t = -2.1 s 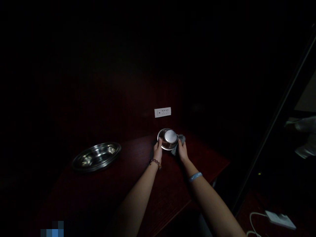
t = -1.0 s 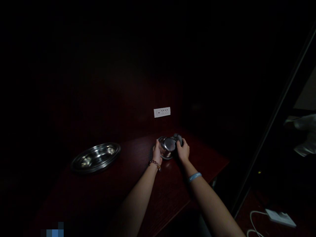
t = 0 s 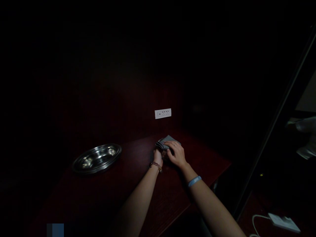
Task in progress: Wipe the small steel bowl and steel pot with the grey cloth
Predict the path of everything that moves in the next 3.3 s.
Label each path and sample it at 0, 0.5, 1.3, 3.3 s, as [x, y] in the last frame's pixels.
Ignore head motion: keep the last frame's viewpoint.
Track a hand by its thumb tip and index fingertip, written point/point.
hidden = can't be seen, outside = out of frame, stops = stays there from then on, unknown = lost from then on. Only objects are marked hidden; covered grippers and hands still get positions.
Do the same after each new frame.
right hand: [168, 150]/[163, 145] [172, 144]/[169, 138] [175, 143]/[173, 139] [173, 143]/[171, 142]

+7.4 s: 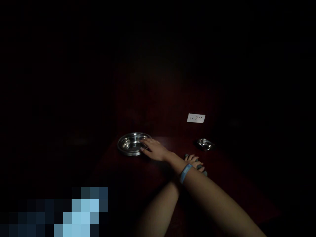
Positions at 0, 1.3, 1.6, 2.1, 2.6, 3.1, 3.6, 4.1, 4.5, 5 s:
grey cloth: [197, 167] [193, 166] [193, 166] [193, 166] [194, 164] [194, 163] [201, 162] [198, 155] [195, 149] [195, 150]
wide-rimmed steel pot: [135, 143] [153, 123] [178, 130] [188, 139] [184, 139] [183, 140] [185, 141] [191, 147] [192, 146] [191, 144]
right hand: [141, 151]/[139, 142] [157, 135]/[156, 133] [181, 140]/[179, 138] [193, 153]/[190, 144] [194, 165]/[198, 157] [196, 164]/[195, 159] [207, 157]/[205, 162] unknown

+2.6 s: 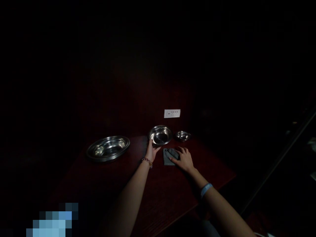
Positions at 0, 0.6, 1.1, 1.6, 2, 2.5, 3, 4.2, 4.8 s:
grey cloth: [170, 157] [171, 156] [177, 154] [173, 149] [170, 144] [169, 144] [170, 143] [173, 152] [175, 150]
wide-rimmed steel pot: [160, 136] [160, 137] [162, 138] [168, 142] [168, 141] [168, 139] hidden [171, 139] [173, 141]
left hand: [153, 139]/[155, 137] [153, 140]/[156, 138] [153, 140]/[157, 139] [161, 143]/[162, 141] [162, 143]/[162, 139] [163, 142]/[159, 137] unknown
right hand: [171, 158]/[174, 150] [173, 156]/[173, 152] [182, 148]/[181, 153] unknown

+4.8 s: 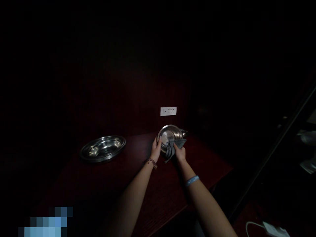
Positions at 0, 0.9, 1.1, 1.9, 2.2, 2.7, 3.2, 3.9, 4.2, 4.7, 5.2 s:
grey cloth: [173, 147] [178, 145] [177, 145] [177, 145] [177, 145] [178, 146] [176, 146] [177, 146] [178, 146] stops
left hand: [161, 137]/[162, 134] [170, 147]/[172, 144] [171, 146]/[172, 143] [170, 146]/[172, 147] [170, 147]/[172, 146] [170, 147]/[172, 146] [169, 146]/[172, 147] [170, 147]/[172, 149] [169, 147]/[171, 148] [170, 146]/[172, 146] [171, 146]/[172, 143]

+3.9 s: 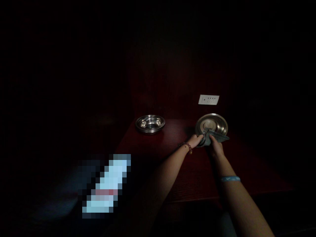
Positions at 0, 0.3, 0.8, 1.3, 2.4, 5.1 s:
left hand: [204, 136]/[205, 139] [203, 136]/[205, 137] [204, 135]/[206, 135] [205, 135]/[206, 133] [205, 134]/[202, 128] [202, 134]/[203, 132]

